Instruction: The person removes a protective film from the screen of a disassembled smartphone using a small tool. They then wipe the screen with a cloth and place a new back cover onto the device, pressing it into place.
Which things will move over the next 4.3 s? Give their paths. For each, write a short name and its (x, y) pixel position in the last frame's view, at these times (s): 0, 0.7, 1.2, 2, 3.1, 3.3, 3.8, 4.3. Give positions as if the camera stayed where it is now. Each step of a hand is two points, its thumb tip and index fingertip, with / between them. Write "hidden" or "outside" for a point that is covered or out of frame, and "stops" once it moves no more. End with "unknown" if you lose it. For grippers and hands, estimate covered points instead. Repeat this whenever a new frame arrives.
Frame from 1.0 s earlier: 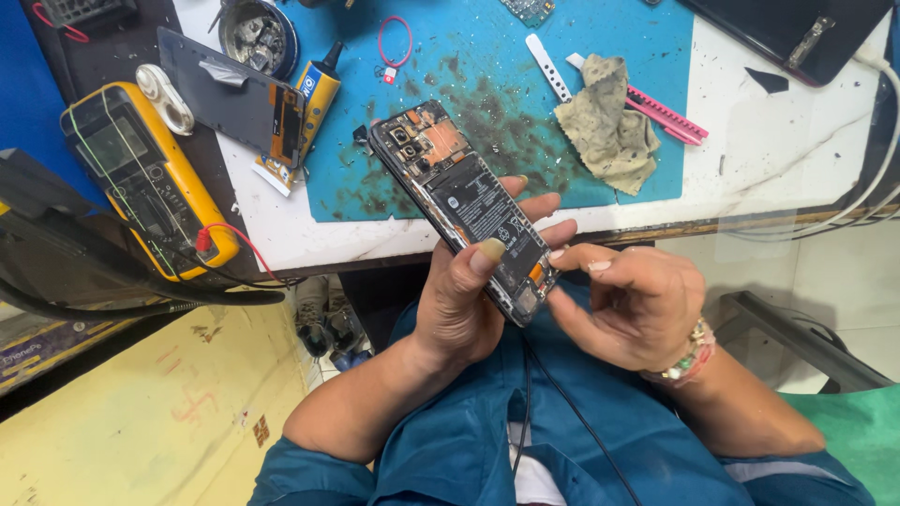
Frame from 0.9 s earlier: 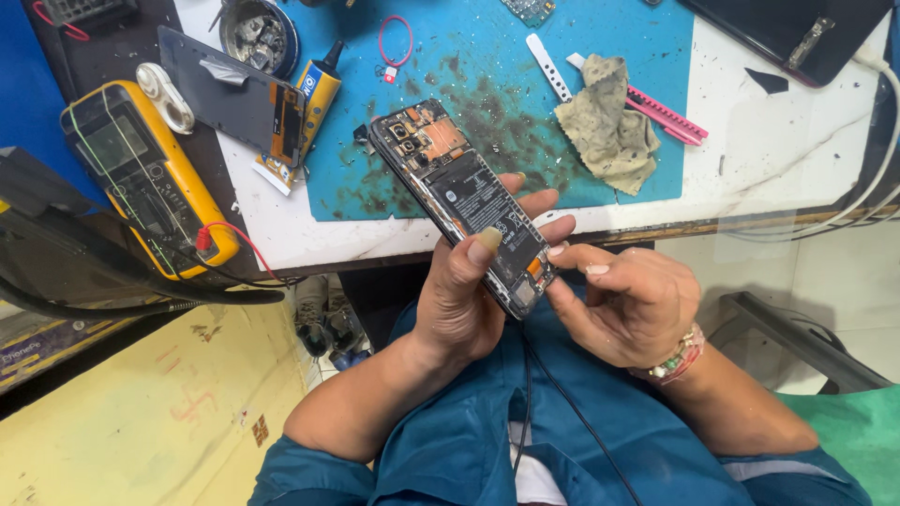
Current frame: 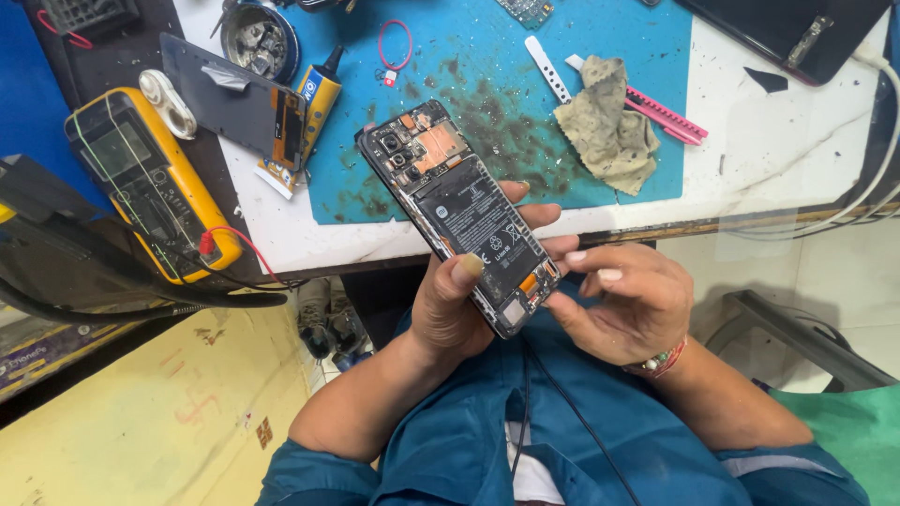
disassembled smartphone with exposed battery: (458, 216) (462, 221) (472, 219) (483, 219) (482, 221) (482, 224) (471, 222) (472, 218)
left hand: (471, 263)/(517, 185) (476, 259)/(517, 190) (474, 242)/(523, 190) (474, 221)/(531, 198) (444, 220)/(527, 206) (445, 221)/(531, 210) (437, 248)/(519, 198) (435, 235)/(523, 204)
right hand: (549, 296)/(604, 267) (548, 296)/(563, 254) (550, 293)/(566, 260) (551, 300)/(566, 264) (547, 296)/(563, 263) (548, 297)/(563, 269) (542, 300)/(554, 250) (539, 287)/(543, 241)

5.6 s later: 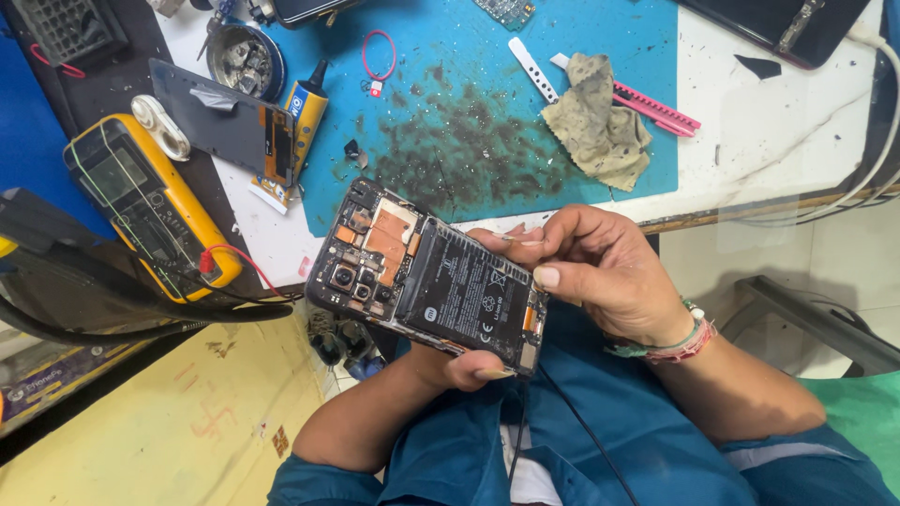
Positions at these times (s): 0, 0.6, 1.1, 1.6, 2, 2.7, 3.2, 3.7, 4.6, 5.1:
disassembled smartphone with exposed battery: (429, 278) (431, 259) (427, 247) (418, 260) (419, 255) (427, 240) (429, 237) (430, 233) (418, 220) (415, 228)
left hand: (491, 370)/(500, 239) (491, 341)/(495, 231) (480, 324)/(489, 224) (480, 322)/(481, 227) (479, 313)/(480, 222) (462, 287)/(487, 216) (462, 277)/(489, 216) (462, 274)/(487, 215) (456, 259)/(478, 201) (448, 268)/(481, 206)
right hand: (546, 276)/(546, 253) (540, 278)/(547, 249) (531, 271)/(542, 240) (549, 270)/(552, 248) (547, 276)/(567, 248) (544, 273)/(575, 251) (539, 275)/(564, 260) (537, 269)/(558, 270) (515, 275)/(556, 273) (517, 282)/(559, 287)

